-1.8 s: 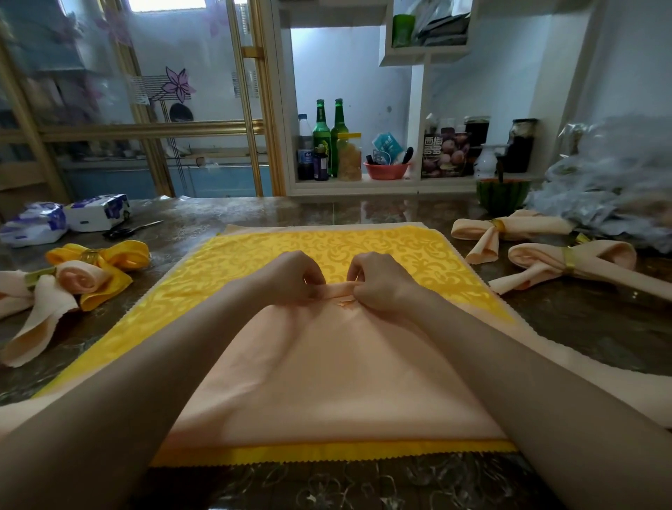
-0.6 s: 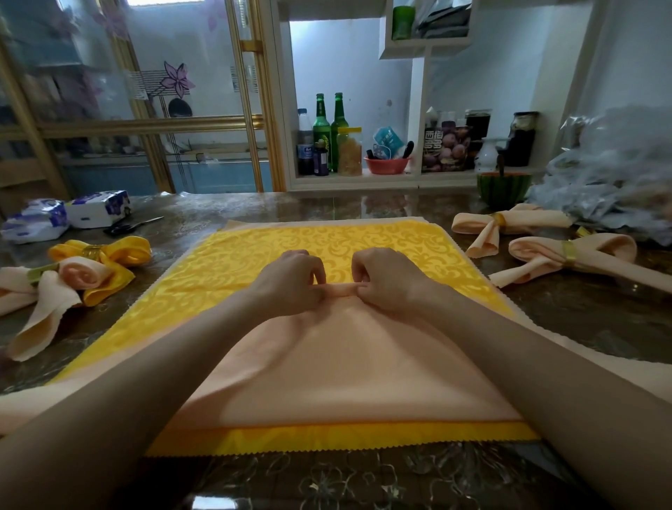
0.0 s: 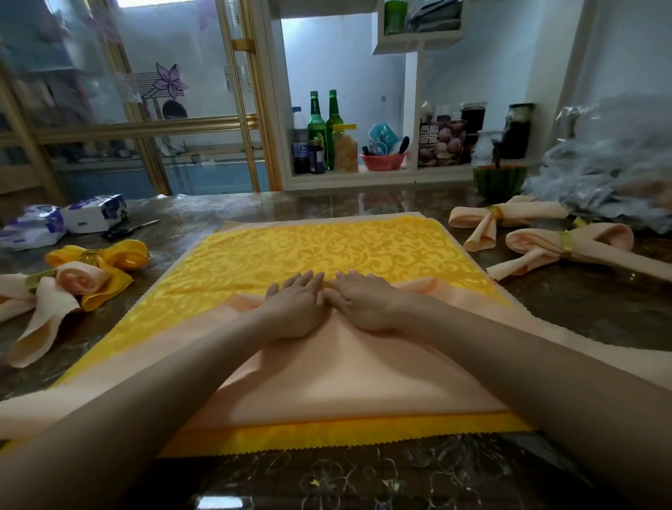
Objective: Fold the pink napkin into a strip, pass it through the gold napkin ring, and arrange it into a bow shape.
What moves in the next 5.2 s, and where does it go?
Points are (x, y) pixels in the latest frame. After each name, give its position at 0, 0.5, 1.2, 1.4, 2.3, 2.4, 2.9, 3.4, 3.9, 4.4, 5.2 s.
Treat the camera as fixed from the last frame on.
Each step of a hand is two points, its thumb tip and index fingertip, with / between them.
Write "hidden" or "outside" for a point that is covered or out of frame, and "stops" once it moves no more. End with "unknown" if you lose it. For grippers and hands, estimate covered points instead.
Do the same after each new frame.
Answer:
pink napkin: (338, 363) (342, 355) (340, 365) (342, 368) (343, 361) (344, 362) (351, 354) (351, 356) (359, 356) (359, 357) (353, 352)
left hand: (324, 287)/(321, 268) (315, 289)/(320, 288) (333, 293)/(330, 287) (335, 290)/(336, 280) (344, 301)/(339, 301) (345, 299)/(340, 292) (332, 307)/(346, 293) (337, 308)/(344, 307) (341, 312)/(348, 302) (337, 321)/(350, 305) (337, 310)/(337, 308)
right hand: (325, 292)/(324, 279) (364, 287)/(358, 284) (337, 295)/(341, 289) (340, 298)/(339, 281) (344, 296)/(353, 299) (341, 293)/(345, 289) (368, 303)/(355, 293) (362, 306)/(365, 308) (387, 315)/(375, 307) (381, 322)/(369, 310) (369, 311)/(366, 309)

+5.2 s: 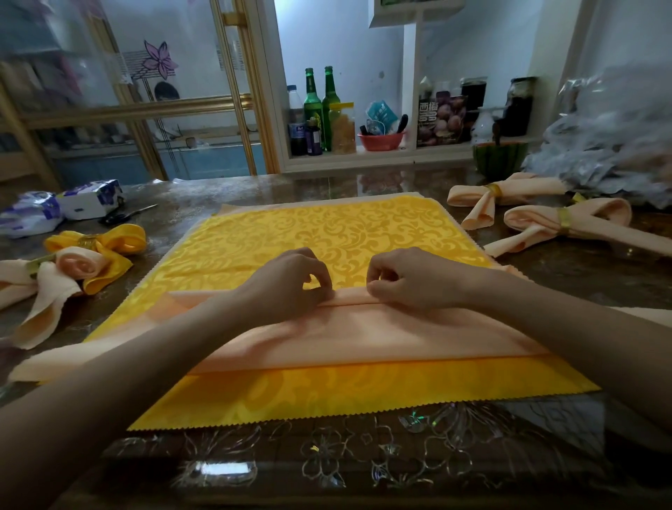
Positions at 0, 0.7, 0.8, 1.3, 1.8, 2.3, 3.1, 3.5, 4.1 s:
pink napkin: (352, 328) (356, 332) (356, 333) (357, 331) (361, 322) (364, 323) (372, 335) (366, 341) (392, 339)
left hand: (335, 288)/(335, 287) (348, 296)/(345, 286) (346, 299)/(347, 291) (344, 305)/(340, 299) (350, 308)/(346, 300) (348, 307)/(343, 300) (362, 306)/(345, 291) (368, 326)/(365, 281) (405, 327)/(403, 294)
right hand: (367, 288)/(364, 287) (376, 304)/(368, 294) (374, 307)/(368, 300) (376, 303)/(364, 298) (376, 304)/(366, 297) (381, 310)/(368, 296) (362, 284)/(374, 295) (357, 306)/(362, 288) (504, 307)/(499, 279)

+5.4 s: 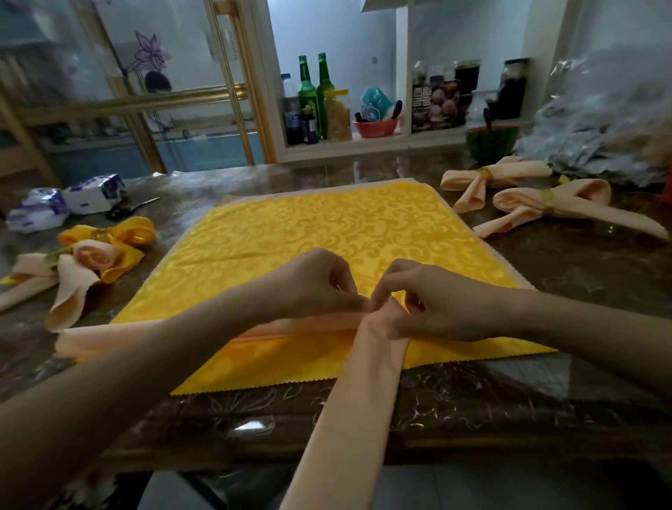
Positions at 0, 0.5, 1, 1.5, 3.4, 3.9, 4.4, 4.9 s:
pink napkin: (352, 320) (334, 295) (334, 280) (372, 288) hidden hidden (361, 266) (365, 260)
left hand: (368, 307)/(352, 302) (298, 303)/(276, 311) (315, 281)/(293, 284) (319, 258)/(321, 270) unknown
right hand: (378, 330)/(361, 307) (371, 281)/(373, 273) (359, 297)/(354, 293) (368, 284)/(366, 289) (571, 202)/(561, 194) outside (670, 216)/(663, 213) (434, 229)/(422, 206)

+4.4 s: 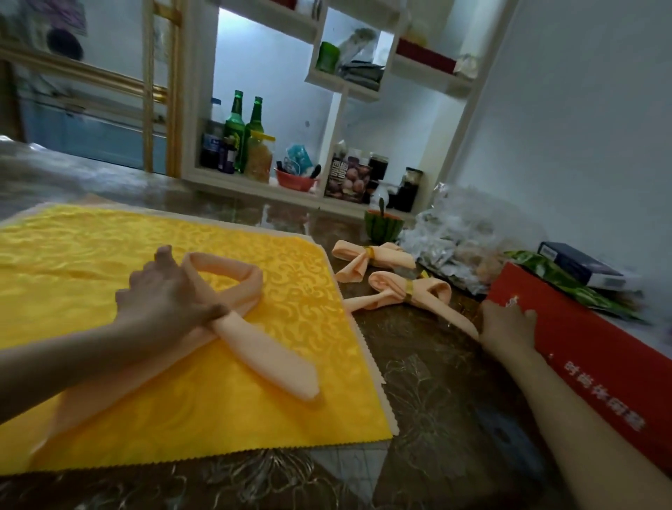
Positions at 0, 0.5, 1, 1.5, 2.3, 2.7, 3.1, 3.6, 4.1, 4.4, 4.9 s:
pink napkin: (223, 315) (226, 310) (218, 310) (210, 304) (219, 305) (259, 340) (231, 325) (224, 317) (227, 328) (222, 332) (263, 320)
gold napkin ring: hidden (298, 297) (275, 328) (263, 326) (251, 326) (255, 318) (249, 313) (241, 312) (244, 319) (240, 318) (252, 302)
left hand: (224, 310)/(164, 248) (255, 346)/(265, 327) (261, 330)/(260, 322) (274, 344)/(280, 295) (258, 337)/(269, 291) (257, 331)/(269, 288) (253, 311)/(264, 280) (258, 280)/(254, 280) (226, 311)/(232, 309) (230, 311)/(258, 300) (265, 331)/(281, 294)
right hand: (483, 323)/(479, 319) (298, 295)/(291, 270) (275, 322)/(267, 289) (273, 332)/(261, 309) (272, 315)/(280, 297) (288, 359)/(272, 348) (251, 317)/(242, 329) (251, 311)/(244, 326) (248, 314)/(242, 327) (247, 323)/(243, 339) (261, 305)/(254, 315)

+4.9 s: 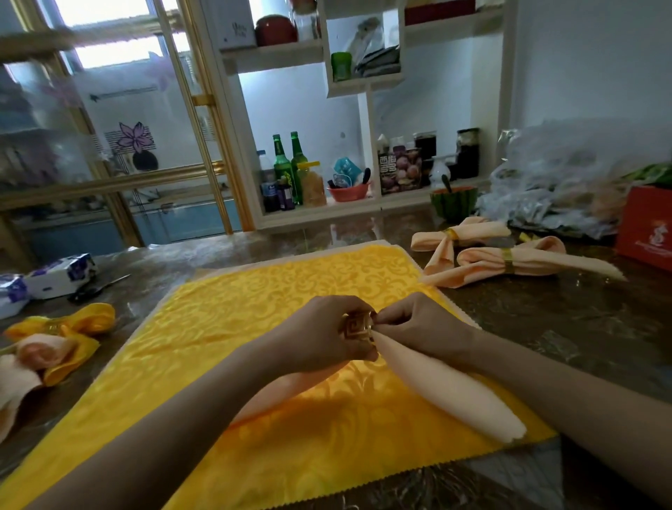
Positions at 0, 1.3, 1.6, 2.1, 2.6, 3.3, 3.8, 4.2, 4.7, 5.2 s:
pink napkin: (373, 339) (331, 290) (338, 285) (340, 289) (352, 290) (362, 302) (384, 306) (388, 306) (384, 300) (368, 281)
gold napkin ring: (357, 325) (339, 272) (345, 269) (347, 277) (345, 280) (355, 295) (378, 299) (389, 299) (387, 292) (368, 273)
left hand: (379, 350)/(380, 309) (320, 260)/(337, 284) (314, 263)/(324, 272) (298, 240)/(317, 249) (350, 271)/(356, 279) (358, 303)/(360, 290) (367, 291)/(381, 307) (393, 312)/(404, 308) (360, 276)/(389, 282) (368, 269)/(366, 268)
right hand: (365, 325)/(362, 336) (364, 268)/(350, 275) (369, 268)/(355, 266) (368, 278)/(354, 242) (365, 263)/(364, 242) (351, 278)/(348, 268) (367, 294)/(366, 289) (382, 304)/(372, 278) (378, 317)/(367, 266) (377, 282)/(385, 251)

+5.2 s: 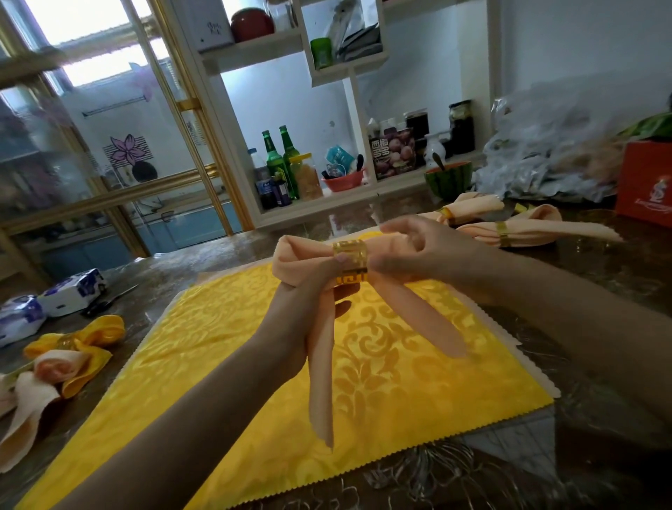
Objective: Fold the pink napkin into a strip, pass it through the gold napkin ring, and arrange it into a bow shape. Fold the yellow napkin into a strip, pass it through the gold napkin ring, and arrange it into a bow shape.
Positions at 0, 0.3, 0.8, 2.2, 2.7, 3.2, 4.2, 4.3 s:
pink napkin: (349, 268) (364, 277) (488, 241) (514, 257) stops
gold napkin ring: (351, 261) (361, 271) (490, 235) hidden (518, 247) stops
yellow patterned napkin: (294, 321) (294, 321) (294, 321) (282, 335) (282, 327) (276, 329) (252, 343) (257, 344)
left hand: (351, 257)/(350, 256) (365, 263)/(368, 276) (474, 256)/(477, 255) (401, 336)/(402, 360) (334, 364)/(333, 355) (347, 329)/(354, 348) (243, 329)/(226, 293) (270, 366)/(260, 328)
right hand: (360, 268)/(370, 237) (379, 266)/(386, 279) (510, 222)/(524, 222) (419, 290)/(399, 292) (382, 282)/(393, 293) (410, 295)/(409, 292) (278, 372)/(266, 332) (301, 371)/(278, 343)

